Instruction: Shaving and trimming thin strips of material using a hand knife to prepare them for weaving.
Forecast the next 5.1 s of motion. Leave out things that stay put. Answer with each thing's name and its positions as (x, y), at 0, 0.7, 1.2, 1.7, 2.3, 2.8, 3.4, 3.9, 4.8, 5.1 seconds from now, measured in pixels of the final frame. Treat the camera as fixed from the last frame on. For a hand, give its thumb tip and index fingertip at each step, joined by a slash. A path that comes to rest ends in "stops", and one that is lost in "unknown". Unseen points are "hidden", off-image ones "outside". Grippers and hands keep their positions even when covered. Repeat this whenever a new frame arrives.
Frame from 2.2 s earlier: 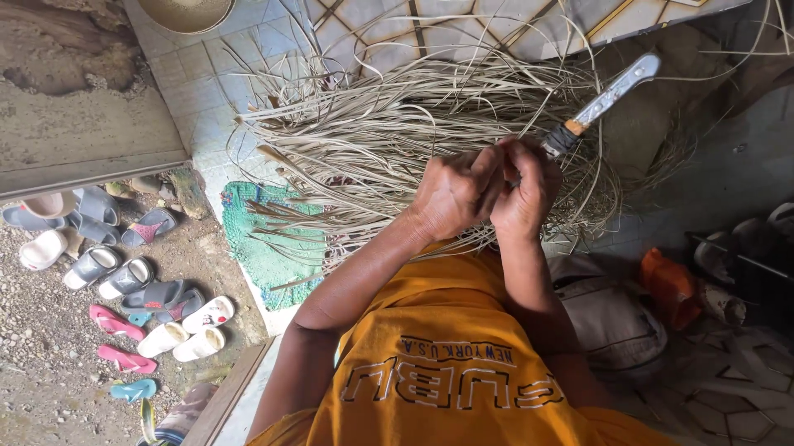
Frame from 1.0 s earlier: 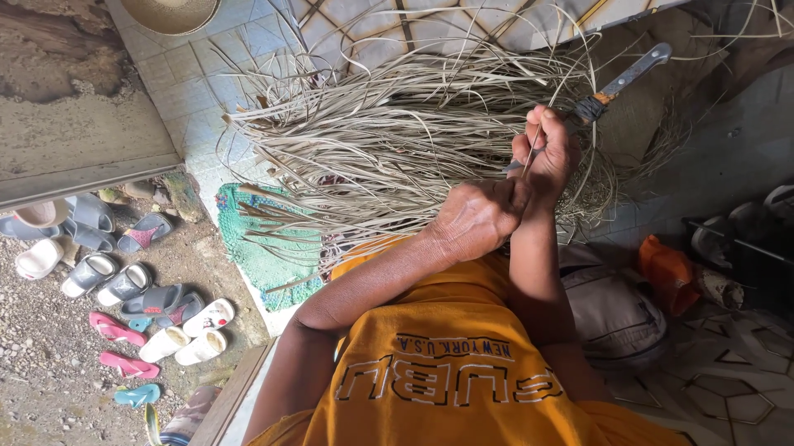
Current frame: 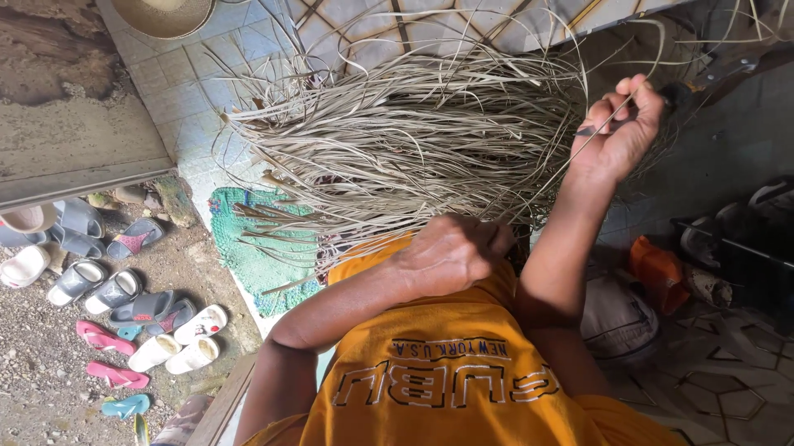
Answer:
knife with black-wrapped blade base: (682, 94) (736, 100) (541, 114) (588, 102) (665, 92) (692, 88) (745, 101) (770, 108) (507, 190) (508, 97)
thin pale weaving strip: (583, 146) (573, 152) (482, 153) (506, 153) (553, 172) (568, 171) (587, 186) (564, 160) (437, 180) (442, 159)
left hand: (485, 248)/(494, 238) (407, 231)/(411, 239) (461, 173)/(472, 161) (477, 200)/(479, 184) (483, 262)/(485, 258) (464, 293)/(463, 289) (441, 301)/(440, 303) (387, 249)/(380, 263) (420, 183)/(430, 187) (418, 177)/(433, 186)
right hand: (644, 83)/(644, 89) (720, 82)/(710, 77) (504, 143)/(494, 132) (539, 121)/(531, 114) (623, 90)/(620, 90) (652, 84)/(649, 82) (712, 82)/(712, 86) (757, 93)/(739, 87) (440, 174)/(429, 171) (449, 103)/(451, 130)

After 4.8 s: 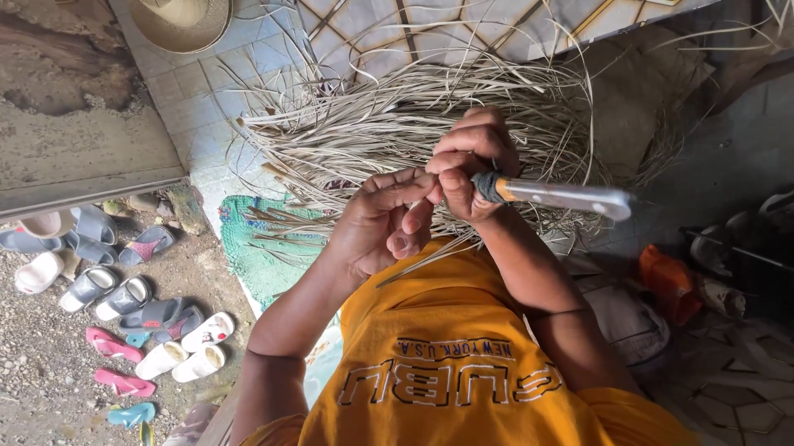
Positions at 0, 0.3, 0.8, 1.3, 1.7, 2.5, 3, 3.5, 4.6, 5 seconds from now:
knife with black-wrapped blade base: (504, 190) (505, 101) (585, 47) (659, 56) (467, 90) (646, 68) (464, 95) (625, 42) (738, 81) (567, 109)
thin pale weaving strip: (437, 181) (442, 161) (454, 130) (476, 112) (419, 148) (410, 134) (441, 152) (458, 131) (551, 89) (494, 136)
left hand: (421, 184)/(430, 187) (419, 178)/(432, 187) (359, 178)/(371, 170) (359, 164)/(374, 162) (405, 155)/(421, 164) (218, 177)/(223, 174) (433, 168)/(434, 170) (343, 163)/(342, 174) (450, 139)/(455, 148) (468, 145)/(479, 160)
right hand: (439, 173)/(429, 172) (448, 107)/(451, 134) (541, 62)/(532, 89) (609, 67)/(584, 66) (413, 106)/(408, 138) (606, 74)/(591, 98) (431, 120)/(439, 159) (580, 61)/(571, 98) (664, 66)/(657, 58) (532, 130)/(523, 132)

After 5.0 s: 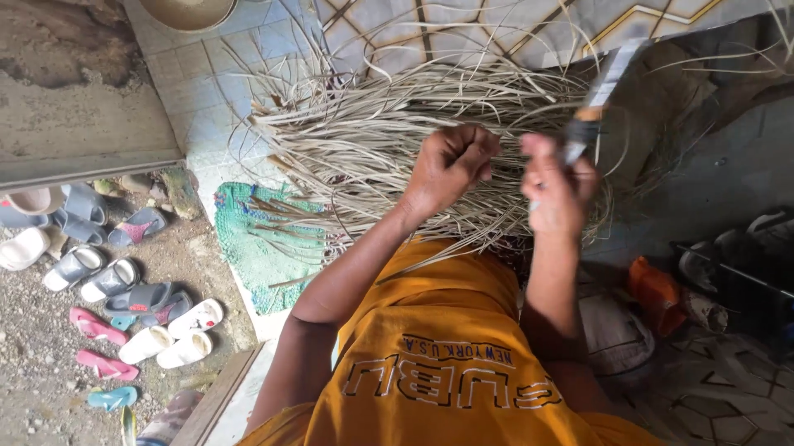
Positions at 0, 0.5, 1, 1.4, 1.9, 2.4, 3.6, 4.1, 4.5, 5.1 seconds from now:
knife with black-wrapped blade base: (587, 118) (591, 131) (629, 123) (656, 113) (704, 88) (729, 70) hidden (534, 168) (540, 70) (609, 28)
thin pale weaving strip: (511, 140) (528, 150) (554, 172) (572, 163) (584, 168) (572, 175) (460, 159) (454, 196) (464, 166) (467, 129)
left hand: (486, 147)/(496, 163) (518, 184)/(519, 168) (525, 233)/(534, 217) (529, 235)/(535, 224) (516, 269)/(524, 251) (472, 282)/(479, 276) (440, 186)/(453, 195) (447, 185)/(459, 196) (436, 199)/(448, 211) (362, 201)/(373, 209)
right hand: (549, 136)/(539, 137) (533, 142)/(538, 148) (577, 129)/(573, 126) (603, 116)/(597, 112) (650, 90)/(645, 83) (675, 70)/(670, 66) outside/(729, 135) (477, 170)/(456, 179) (488, 96)/(477, 133) (568, 52)/(553, 69)

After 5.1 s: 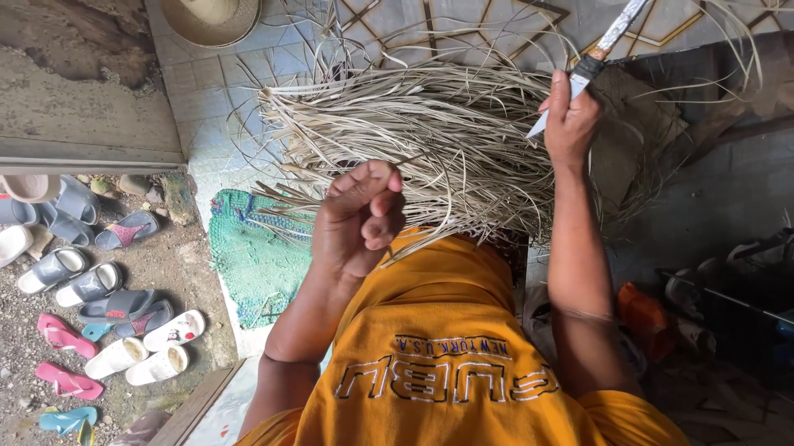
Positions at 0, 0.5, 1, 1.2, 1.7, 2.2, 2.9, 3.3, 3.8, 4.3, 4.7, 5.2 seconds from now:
knife with black-wrapped blade base: (594, 58) (734, 93) (576, 170) (556, 118) (618, 19) (700, 76) (600, 15) (700, 15) (779, 94) (581, 180) (606, 40) (734, 95)
thin pale weaving strip: (471, 130) (153, 113) (465, 180) (451, 170) (436, 118) (476, 116) (460, 128) (440, 112) (341, 105) (470, 187) (417, 132) (307, 109)
left hand: (377, 176)/(389, 181) (178, 179)/(184, 128) (446, 178)/(462, 182) (426, 182)/(447, 193) (308, 192)/(319, 210) (389, 137)/(402, 124) (386, 155)/(380, 178) (262, 142)/(270, 136) (223, 148)/(228, 151) (450, 187)/(471, 196) (296, 188)/(312, 205) (158, 203)/(136, 175)
right hand: (559, 77)/(545, 93) (694, 96)/(666, 116) (490, 175)/(448, 161) (472, 116)/(456, 148) (576, 36)/(551, 58) (640, 93)/(593, 116) (549, 38)/(530, 72) (657, 32)/(628, 64) (779, 92)/(734, 99) (482, 163)/(467, 153) (553, 57)/(524, 83) (684, 93)/(640, 113)

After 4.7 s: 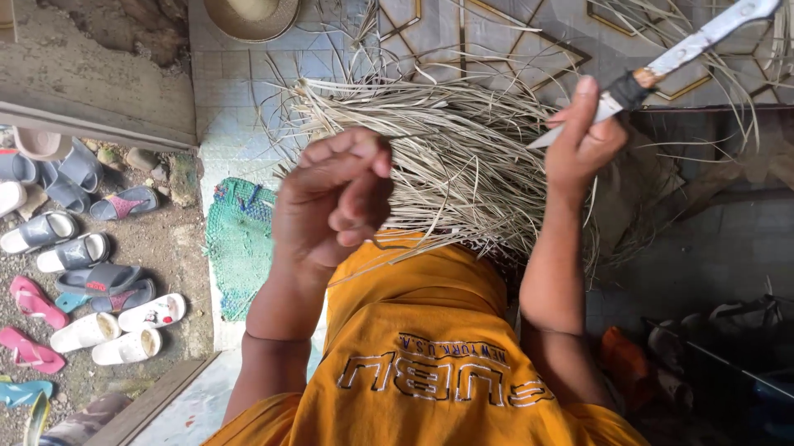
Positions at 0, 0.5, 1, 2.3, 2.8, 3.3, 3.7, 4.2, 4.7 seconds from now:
knife with black-wrapped blade base: (640, 82) (742, 151) (605, 161) hidden hidden hidden (583, 109) (564, 127) (760, 182)
thin pale weaving strip: (465, 130) (385, 82) (506, 215) (569, 272) (648, 224) hidden hidden hidden hidden
thin pale weaving strip: hidden hidden hidden hidden (306, 91) (434, 72) (504, 128) (489, 150) (541, 96)
left hand: (361, 151)/(379, 166) (227, 144)/(221, 110) (453, 239)/(446, 241) (287, 80)/(308, 54) (258, 73)/(268, 72) (389, 79)/(398, 80) (470, 146)/(479, 141) (463, 164)/(470, 161) (364, 141)/(374, 136)
right hand: (590, 90)/(558, 110) (698, 143)/(654, 158) (552, 166)/(561, 185) (741, 254)/(707, 251) (758, 334)/(769, 326) unknown

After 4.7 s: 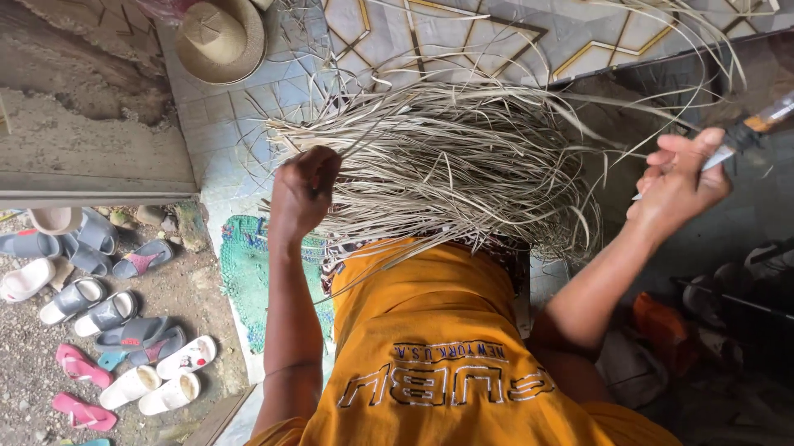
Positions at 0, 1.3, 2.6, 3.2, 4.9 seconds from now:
knife with black-wrapped blade base: (749, 128) (476, 138) (628, 88) (546, 110) hidden
thin pale weaving strip: (496, 89) (434, 174) (427, 162) (516, 156) (555, 171)
left hand: (336, 170)/(344, 163) (419, 184)/(408, 192) (259, 207)/(259, 202) (508, 174)/(496, 176) (382, 191)/(382, 207)
right hand: (715, 136)/(668, 143) (449, 156)/(429, 149) (592, 98)/(581, 118) (527, 113)/(536, 130) unknown

